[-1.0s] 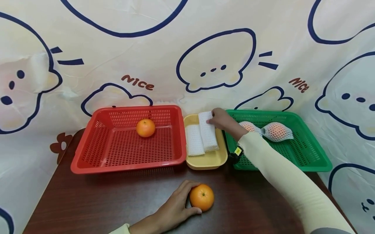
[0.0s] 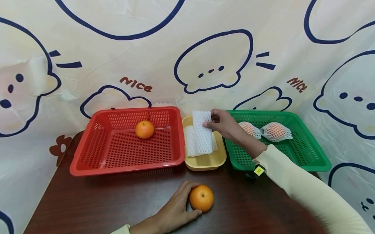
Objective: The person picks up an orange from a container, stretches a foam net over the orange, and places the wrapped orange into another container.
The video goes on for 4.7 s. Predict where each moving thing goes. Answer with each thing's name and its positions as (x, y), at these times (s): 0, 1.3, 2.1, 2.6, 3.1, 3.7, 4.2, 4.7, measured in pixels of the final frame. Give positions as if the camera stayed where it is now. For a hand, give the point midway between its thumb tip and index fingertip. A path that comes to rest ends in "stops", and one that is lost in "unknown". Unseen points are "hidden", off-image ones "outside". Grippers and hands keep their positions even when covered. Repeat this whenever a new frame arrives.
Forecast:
white foam net: (203, 132) (199, 150) (193, 164) (192, 165) (190, 164) (191, 164) (198, 170) (201, 171)
left hand: (198, 198) (186, 177) (185, 158) (184, 159) (182, 157) (182, 159) (188, 165) (191, 164)
right hand: (201, 122) (197, 141) (192, 155) (192, 156) (192, 156) (195, 152) (192, 170) (191, 173)

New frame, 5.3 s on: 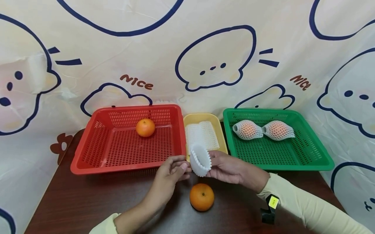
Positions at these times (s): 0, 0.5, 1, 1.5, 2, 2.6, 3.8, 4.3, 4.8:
orange: (202, 197) (202, 197) (202, 197) (202, 197) (202, 197) (202, 197) (202, 198) (201, 189) (201, 184)
white foam net: (200, 161) (209, 159) (205, 167) (197, 160) (202, 168) (202, 187) (202, 197) (200, 187) (200, 183)
left hand: (183, 161) (185, 162) (182, 162) (184, 164) (189, 164) (187, 178) (183, 186) (183, 177) (183, 171)

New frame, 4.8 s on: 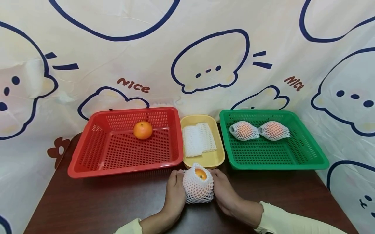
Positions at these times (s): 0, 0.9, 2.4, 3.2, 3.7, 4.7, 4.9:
orange: (199, 185) (197, 177) (204, 156) (228, 146) (251, 141) (252, 149) (252, 149)
white foam net: (198, 185) (196, 178) (204, 158) (227, 146) (250, 141) (250, 149) (251, 149)
left hand: (180, 173) (184, 168) (192, 154) (205, 160) (232, 161) (238, 165) (238, 165)
right hand: (202, 172) (201, 166) (201, 155) (225, 147) (248, 140) (247, 150) (248, 150)

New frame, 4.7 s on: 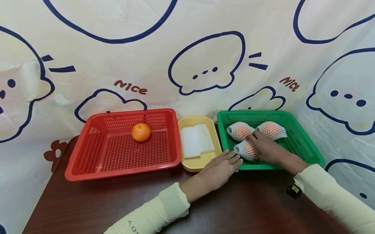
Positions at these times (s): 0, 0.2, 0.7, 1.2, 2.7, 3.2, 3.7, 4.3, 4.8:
orange: (141, 132) (141, 132) (141, 132) (141, 132) (139, 135) (140, 133) (139, 122) (171, 125) (188, 135)
left hand: (236, 165) (236, 165) (224, 162) (131, 156) (91, 170) (91, 171) (97, 162) (151, 129) (180, 134)
right hand: (245, 150) (245, 150) (241, 143) (171, 123) (133, 133) (134, 132) (133, 121) (165, 122) (183, 132)

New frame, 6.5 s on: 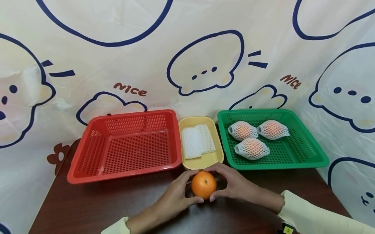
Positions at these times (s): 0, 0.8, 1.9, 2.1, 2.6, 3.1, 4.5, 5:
white foam net: (192, 143) (192, 143) (192, 143) (192, 143) (184, 144) (184, 142) (184, 149) (194, 162)
left hand: (199, 185) (197, 189) (196, 191) (196, 191) (196, 192) (196, 192) (195, 191) (191, 180)
right hand: (202, 184) (199, 188) (188, 134) (189, 128) (188, 133) (186, 136) (198, 140) (202, 156)

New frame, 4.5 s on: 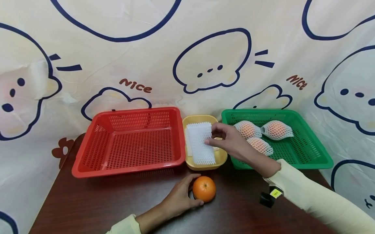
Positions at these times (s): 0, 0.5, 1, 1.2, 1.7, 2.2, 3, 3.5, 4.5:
white foam net: (201, 143) (207, 158) (202, 165) (203, 168) (205, 169) (210, 171) (207, 168) (202, 156) (206, 158)
left hand: (198, 188) (195, 177) (194, 165) (195, 165) (197, 164) (203, 166) (202, 161) (192, 155) (188, 158)
right hand: (203, 138) (207, 154) (203, 163) (203, 165) (207, 155) (201, 171) (201, 166) (199, 155) (200, 156)

